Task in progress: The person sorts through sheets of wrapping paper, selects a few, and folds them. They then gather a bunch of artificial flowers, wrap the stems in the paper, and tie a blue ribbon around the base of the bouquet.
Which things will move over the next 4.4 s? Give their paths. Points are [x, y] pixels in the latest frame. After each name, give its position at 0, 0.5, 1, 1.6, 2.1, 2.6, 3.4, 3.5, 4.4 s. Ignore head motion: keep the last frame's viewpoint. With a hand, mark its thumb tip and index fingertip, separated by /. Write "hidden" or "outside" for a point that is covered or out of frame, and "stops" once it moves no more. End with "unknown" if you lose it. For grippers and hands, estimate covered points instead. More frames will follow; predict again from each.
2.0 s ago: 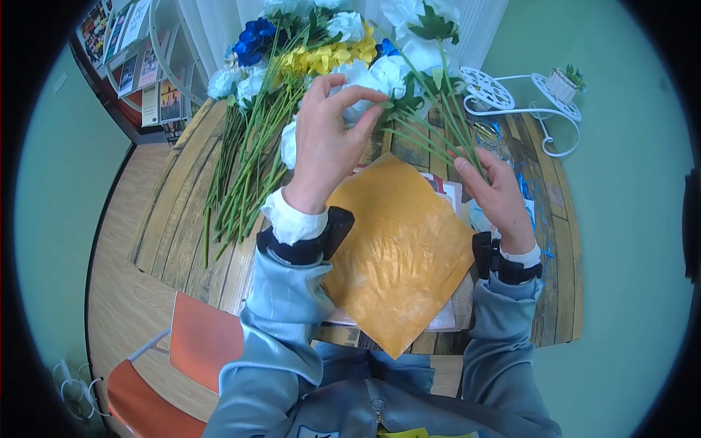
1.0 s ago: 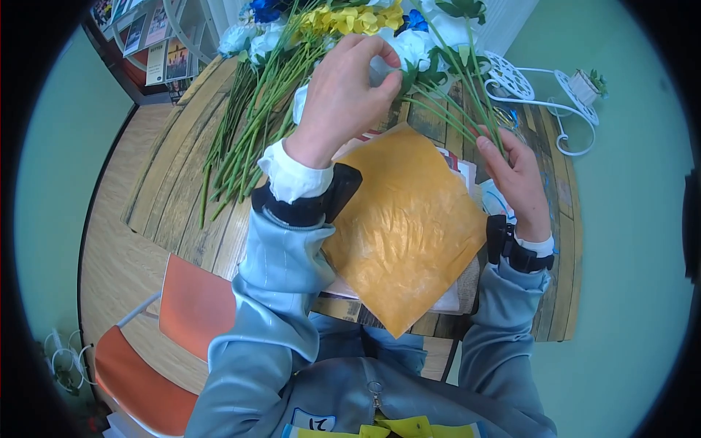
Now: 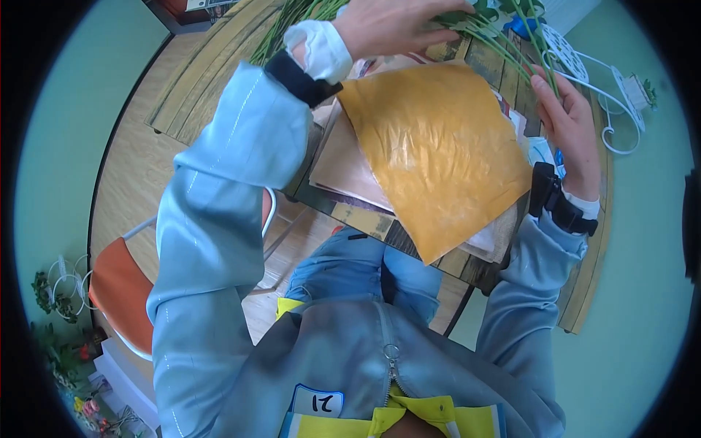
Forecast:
bunch of white artificial roses: [482, 20] [478, 26] [481, 22] [482, 16] [489, 11] [469, 27] [453, 21] [453, 21] [459, 21]
left hand: [452, 25]/[473, 7] [434, 16]/outside [437, 14]/outside [460, 32]/outside [482, 20]/outside outside outside outside outside
right hand: [534, 80]/[527, 71] [536, 78]/[528, 68] [538, 79]/[530, 72] [534, 83]/[525, 77] [534, 86]/[524, 80] [521, 94]/[515, 83] stops

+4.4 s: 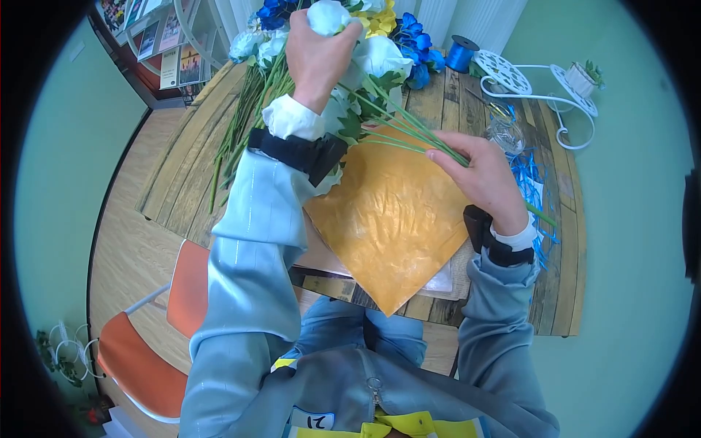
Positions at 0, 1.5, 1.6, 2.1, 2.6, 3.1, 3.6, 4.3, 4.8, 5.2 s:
bunch of white artificial roses: [370, 99] [386, 68] [383, 68] [367, 80] [391, 60] [411, 35] [391, 40] [390, 70] stops
left hand: [358, 23]/[323, 10] [396, 72]/[365, 33] [396, 72]/[361, 32] [365, 54]/[354, 62] [355, 34]/[356, 27] [455, 90]/[431, 85] [435, 87]/[431, 91] [385, 60]/[381, 33] [375, 48]/[365, 53] [365, 57]/[357, 33]
right hand: [435, 154]/[432, 138] [449, 126]/[438, 131] [447, 128]/[436, 132] [435, 145]/[427, 140] [450, 124]/[441, 124] [452, 120]/[458, 93] [448, 125]/[449, 105] [437, 133]/[436, 121] [443, 133]/[445, 117] [449, 133]/[449, 116]

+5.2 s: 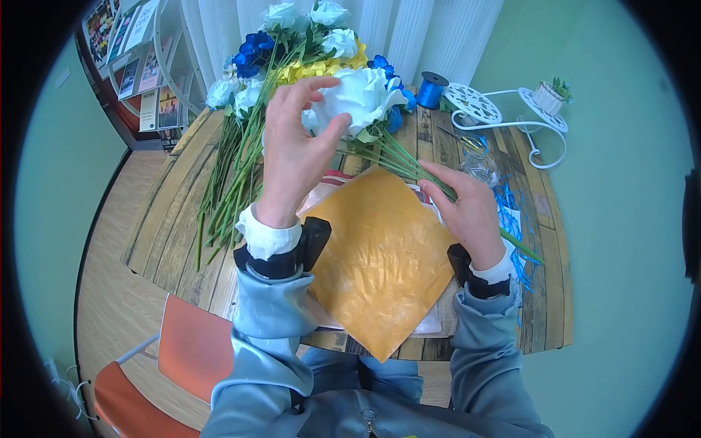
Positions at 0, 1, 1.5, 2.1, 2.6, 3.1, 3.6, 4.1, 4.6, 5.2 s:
bunch of white artificial roses: [367, 131] [364, 139] [379, 135] [368, 131] [373, 132] [375, 121] [377, 121] [380, 115] [378, 115] [370, 110]
left hand: [343, 118]/[335, 92] [328, 100]/[319, 111] [374, 139]/[356, 93] [338, 100]/[331, 110] [357, 111]/[333, 120] [321, 90]/[330, 105] [322, 90]/[327, 98] [372, 116]/[322, 75] [329, 97]/[321, 84] [357, 108]/[315, 70]
right hand: [427, 184]/[426, 167] [426, 188]/[426, 170] [427, 188]/[427, 169] [429, 187]/[428, 167] [429, 189]/[428, 169] [433, 179]/[436, 157] [437, 178]/[442, 157] [437, 178]/[442, 155] [440, 177]/[444, 155] [436, 179]/[439, 155]

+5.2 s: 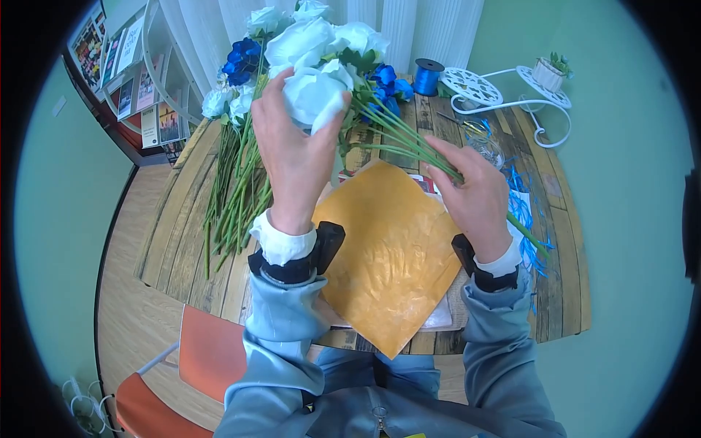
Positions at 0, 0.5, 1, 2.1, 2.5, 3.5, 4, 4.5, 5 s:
bunch of white artificial roses: [353, 104] [355, 103] [356, 86] [342, 100] [341, 101] [337, 123] [351, 115] [351, 119] [352, 127]
left hand: [339, 103]/[292, 72] [279, 90]/[286, 80] [376, 109]/[274, 71] [317, 97]/[298, 87] [306, 102]/[257, 87] [256, 90]/[266, 99] [308, 95]/[289, 80] [276, 91]/[271, 96] [334, 116]/[326, 107]
right hand: [431, 168]/[431, 142] [433, 166]/[441, 139] [437, 161]/[443, 146] [428, 171]/[430, 155] [431, 170]/[431, 154] [434, 183]/[431, 167] [440, 177]/[438, 163] stops

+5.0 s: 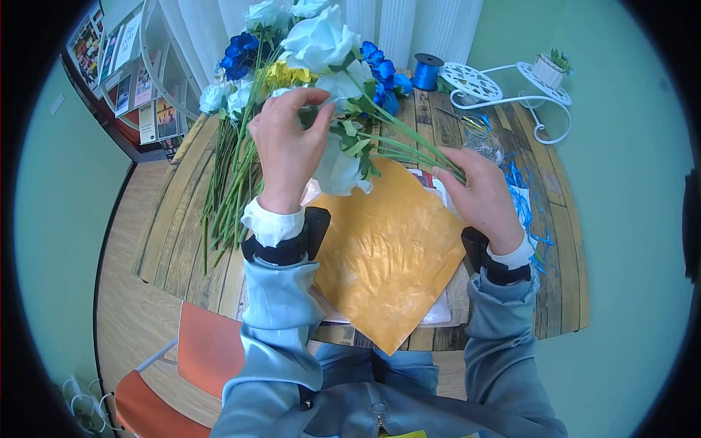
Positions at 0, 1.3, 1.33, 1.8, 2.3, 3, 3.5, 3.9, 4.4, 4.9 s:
bunch of white artificial roses: [350, 120] [334, 130] [334, 129] [345, 115] [346, 117] [374, 101] [369, 106] [373, 103] stops
left hand: [332, 109]/[324, 100] [297, 106]/[292, 93] [298, 107]/[293, 94] [332, 119]/[322, 99] [317, 113]/[306, 95] [359, 110]/[312, 66] [310, 100]/[303, 97] [346, 111]/[314, 81] [310, 95]/[310, 71] [311, 108]/[323, 105]
right hand: [438, 172]/[441, 156] [436, 177]/[435, 164] [436, 177]/[435, 164] [445, 172]/[442, 160] [444, 173]/[441, 157] [457, 163]/[453, 135] [444, 163]/[449, 136] [440, 160]/[448, 137] [445, 158]/[451, 134] [448, 158]/[453, 132]

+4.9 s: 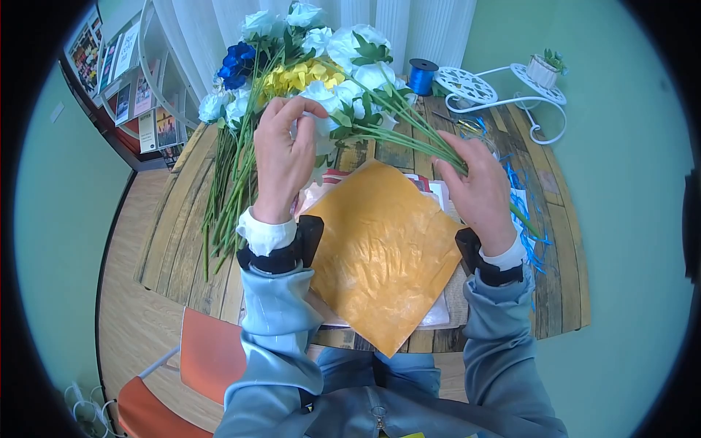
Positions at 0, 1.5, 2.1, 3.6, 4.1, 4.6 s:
bunch of white artificial roses: [367, 109] [367, 110] [368, 110] [349, 115] [356, 109] [355, 91]
left hand: [306, 117]/[318, 114] [324, 117]/[324, 109] [319, 125]/[332, 115] [305, 111]/[306, 118] [305, 113]/[314, 104] [339, 110]/[282, 85]

